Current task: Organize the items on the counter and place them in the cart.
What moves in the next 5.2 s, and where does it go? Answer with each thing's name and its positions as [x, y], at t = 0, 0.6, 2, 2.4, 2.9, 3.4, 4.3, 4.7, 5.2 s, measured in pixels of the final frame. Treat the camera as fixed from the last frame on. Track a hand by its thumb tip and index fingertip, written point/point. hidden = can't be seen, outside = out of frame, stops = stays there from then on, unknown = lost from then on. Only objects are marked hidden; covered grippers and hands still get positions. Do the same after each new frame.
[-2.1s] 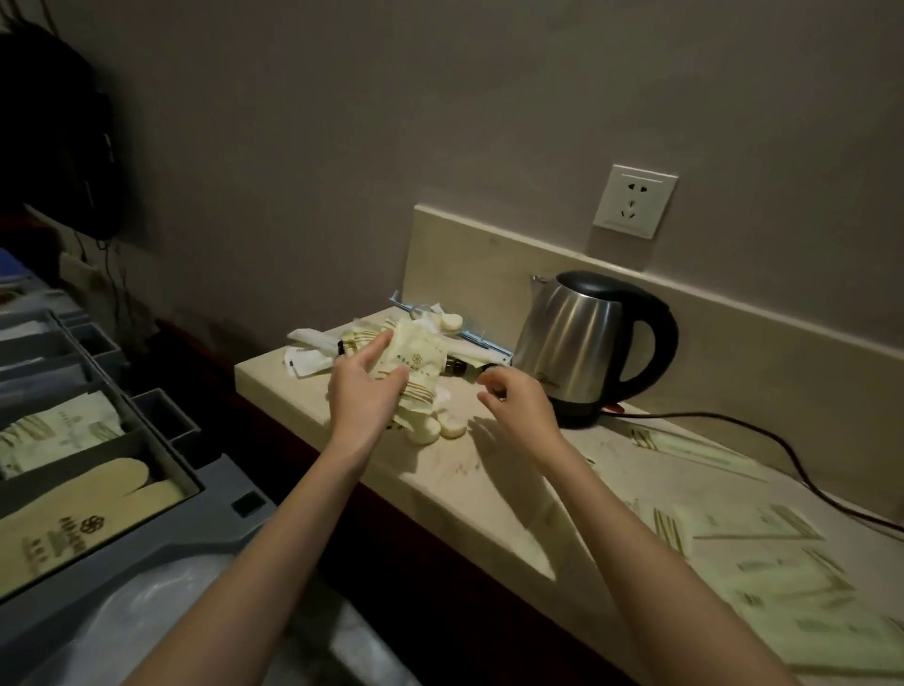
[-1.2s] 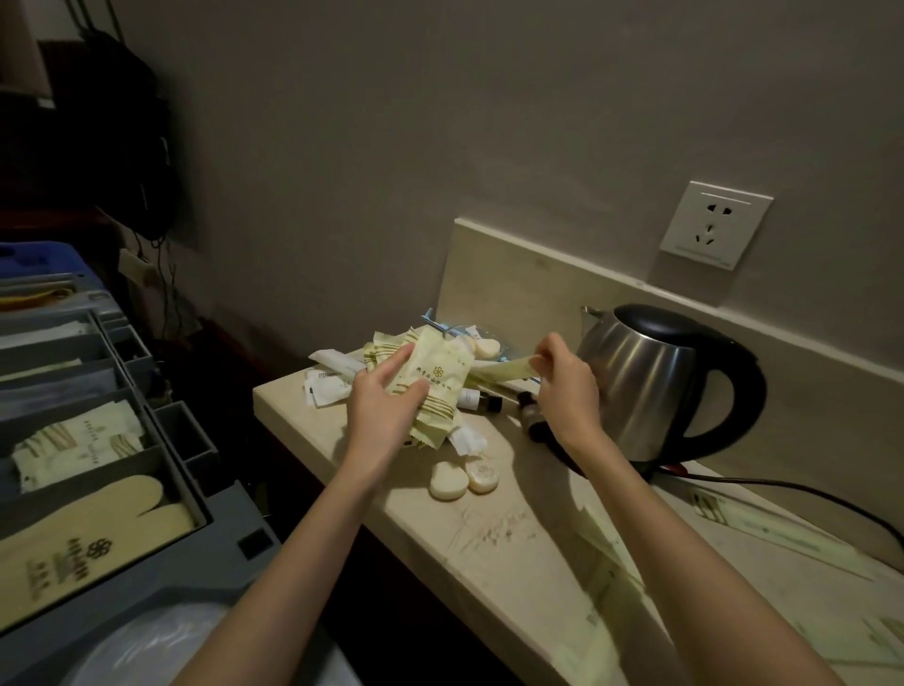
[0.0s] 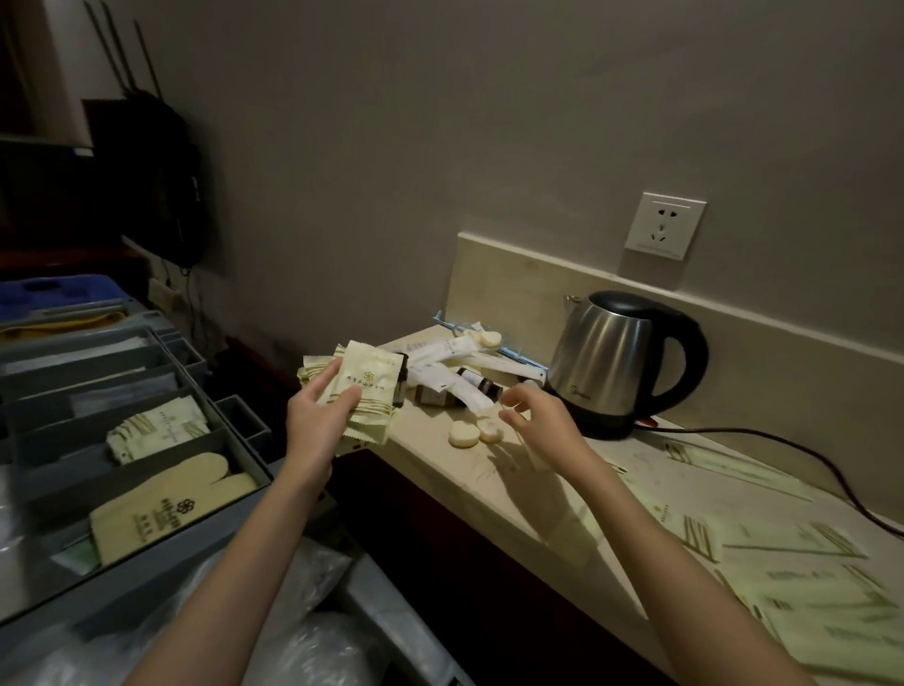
stack of pale green sachets: [362, 390] [352, 342] [380, 347] [242, 422] outside outside [13, 432] [90, 427] [96, 454]
single pale green sachet: hidden hidden [457, 321] [280, 422] outside outside [31, 417] [105, 410] hidden
left hand: [359, 389]/[340, 355] [351, 341]/[332, 311] [382, 343]/[361, 313] [238, 418]/[232, 376] outside outside outside/[16, 369] [76, 417]/[93, 393] [95, 432]/[115, 412]
right hand: [499, 408]/[497, 399] [477, 366]/[466, 359] [484, 342]/[481, 342] [291, 406]/[303, 404] outside/[12, 462] outside/[51, 482] [35, 423]/[83, 418] [98, 413]/[134, 414] [102, 451]/[114, 463]

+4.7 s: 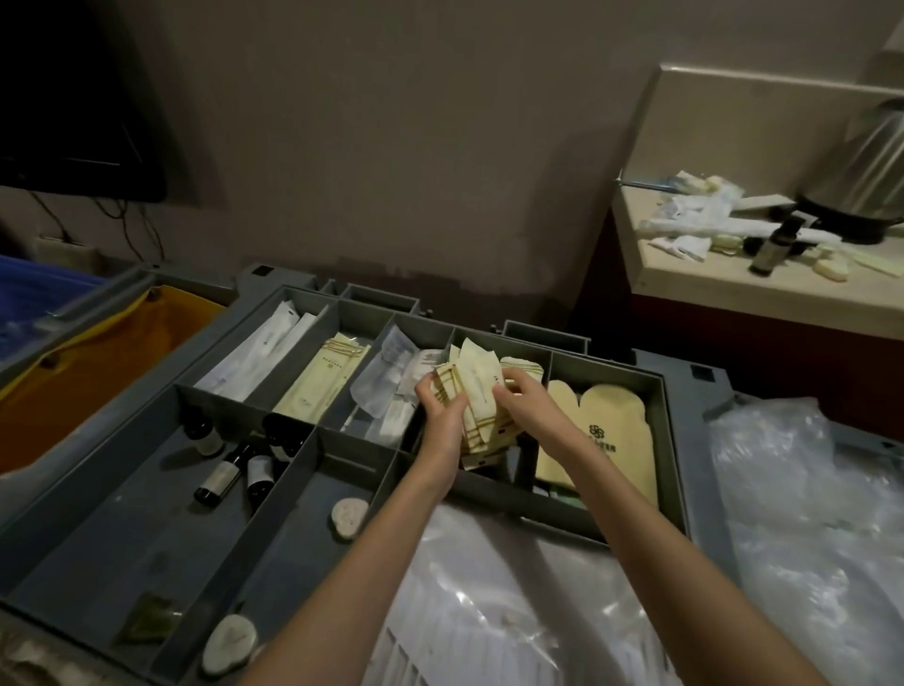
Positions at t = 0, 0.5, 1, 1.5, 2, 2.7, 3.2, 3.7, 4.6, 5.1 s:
stack of pale green sachets: [477, 400] [472, 426] [468, 432] [464, 437] [468, 430] hidden hidden hidden hidden hidden
bunch of long white packets: [720, 228] [720, 228] [720, 228] [720, 228] [720, 228] [720, 228] [705, 231] [646, 219] [669, 217] [640, 220]
left hand: [464, 395]/[435, 367] [453, 407]/[439, 381] [469, 392]/[485, 375] [473, 419]/[478, 392] [490, 388]/[486, 367] [672, 249]/[682, 231] [715, 223]/[704, 220] [669, 210]/[660, 201] [683, 197]/[685, 202] [665, 207]/[660, 203]
right hand: [490, 381]/[495, 371] [484, 420]/[492, 427] [470, 419]/[483, 426] [506, 402]/[501, 369] [511, 386]/[512, 365] [728, 247]/[720, 232] [766, 200]/[753, 198] [708, 205]/[711, 201] [700, 199]/[704, 187] [701, 221]/[710, 213]

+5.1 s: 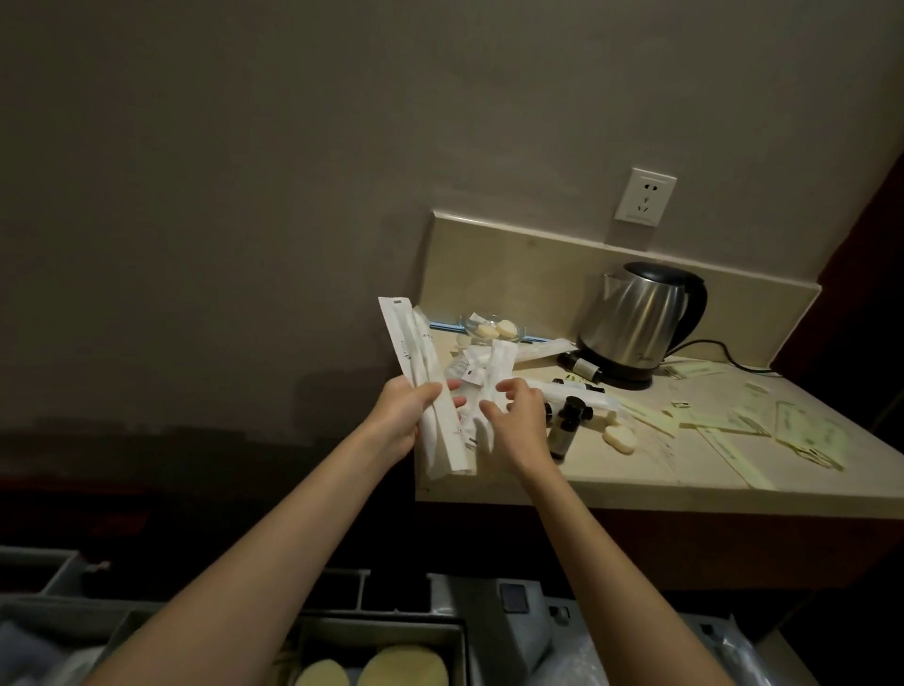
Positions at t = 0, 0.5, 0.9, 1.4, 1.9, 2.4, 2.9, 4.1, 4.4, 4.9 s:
bunch of long white packets: [427, 385] [411, 392] [439, 369] [453, 384] [458, 386] [457, 390] [477, 381] outside outside outside
left hand: [440, 388]/[440, 375] [437, 398]/[437, 384] [465, 373]/[456, 363] [479, 381]/[470, 372] [489, 385]/[473, 380] [498, 390]/[477, 383] [507, 375]/[509, 370] outside outside outside
right hand: [485, 397]/[494, 385] [480, 395]/[492, 373] [456, 407]/[461, 387] [576, 396]/[564, 381] [554, 384]/[553, 372] [567, 365]/[572, 357] [516, 367]/[518, 370] outside outside outside

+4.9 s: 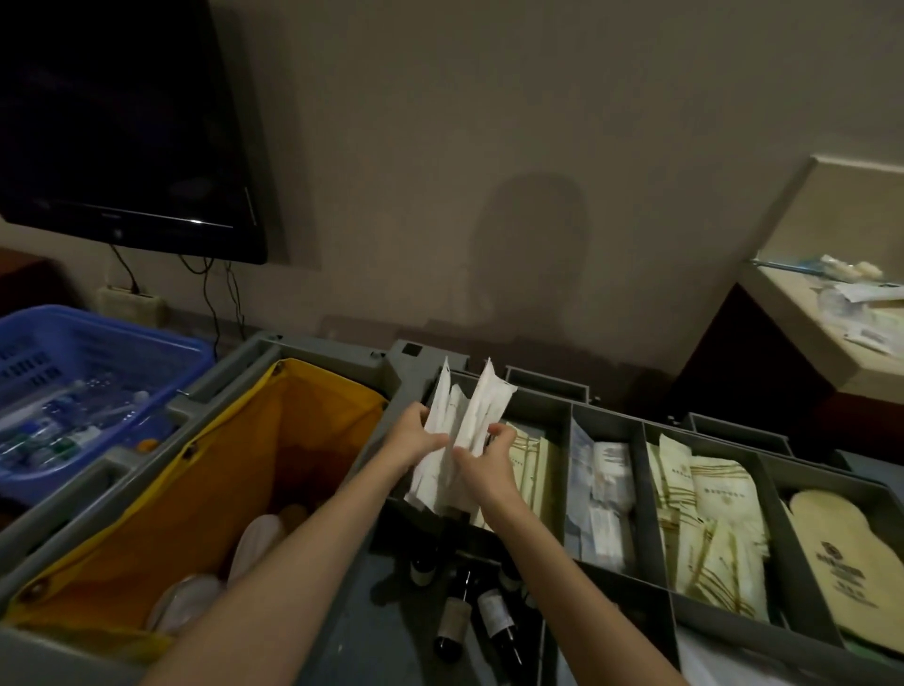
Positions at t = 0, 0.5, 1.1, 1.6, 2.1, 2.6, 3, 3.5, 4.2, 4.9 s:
long white packet: [870, 293] [870, 293] [870, 293] [870, 293] [870, 293] [898, 293] [853, 291] [883, 299] [876, 311] [786, 296]
left hand: [450, 434]/[432, 414] [438, 428]/[452, 417] [458, 435]/[463, 416] [589, 381]/[594, 365] [891, 316]/[872, 298] [846, 301]/[830, 278] [842, 305]/[827, 283] outside outside [832, 287]/[835, 269]
right hand: [458, 444]/[487, 424] [453, 452]/[456, 430] [453, 469]/[461, 432] [621, 394]/[622, 379] outside [874, 293]/[857, 284] [898, 285]/[883, 291] outside outside [843, 288]/[845, 278]

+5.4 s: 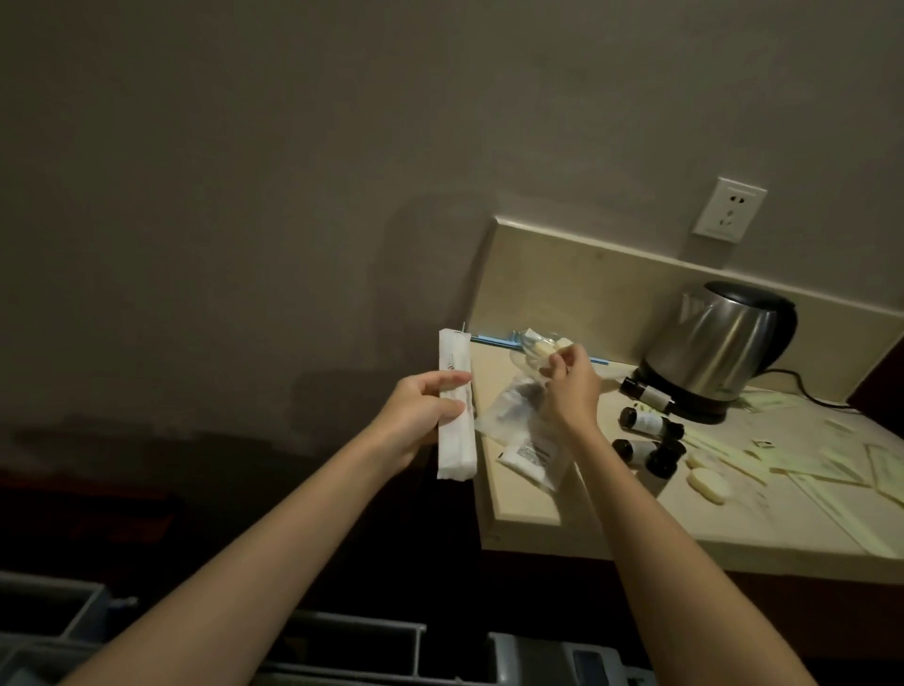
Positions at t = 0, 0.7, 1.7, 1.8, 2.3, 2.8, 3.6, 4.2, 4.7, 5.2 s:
long white packet: [455, 405] [530, 473] [213, 646] outside outside outside hidden hidden hidden hidden
long white packet with logo: [562, 371] [588, 466] [282, 638] outside outside outside hidden hidden hidden hidden
left hand: [460, 408]/[474, 376] [541, 478]/[555, 449] outside/[241, 644] outside outside outside outside [468, 502]/[476, 449] [514, 469]/[519, 432] [535, 509]/[545, 481]
right hand: [557, 355]/[548, 361] [581, 492]/[594, 476] [293, 581]/[308, 502] [182, 627]/[206, 533] outside outside outside [532, 521]/[545, 470] [531, 473]/[535, 469] [542, 491]/[540, 475]

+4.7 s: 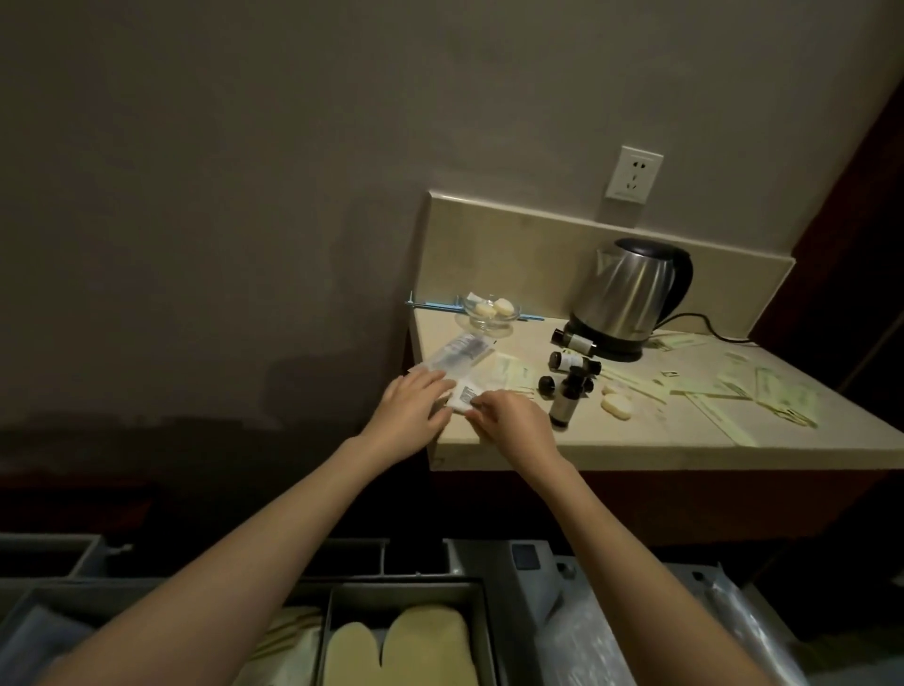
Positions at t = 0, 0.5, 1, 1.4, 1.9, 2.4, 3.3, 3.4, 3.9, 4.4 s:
small translucent packet with red item: [466, 397] [472, 405] [474, 440] [331, 525] outside outside outside outside outside hidden
left hand: [452, 405]/[456, 376] [469, 433]/[478, 412] [468, 443]/[472, 428] [347, 440]/[355, 431] [71, 562]/[99, 539] outside outside outside [183, 607]/[206, 572] [435, 374]/[441, 358]
right hand: [467, 407]/[472, 406] [475, 418]/[474, 408] [483, 433]/[483, 437] [357, 473]/[354, 450] [123, 580]/[116, 563] outside outside outside [230, 613]/[234, 576] [484, 408]/[485, 391]

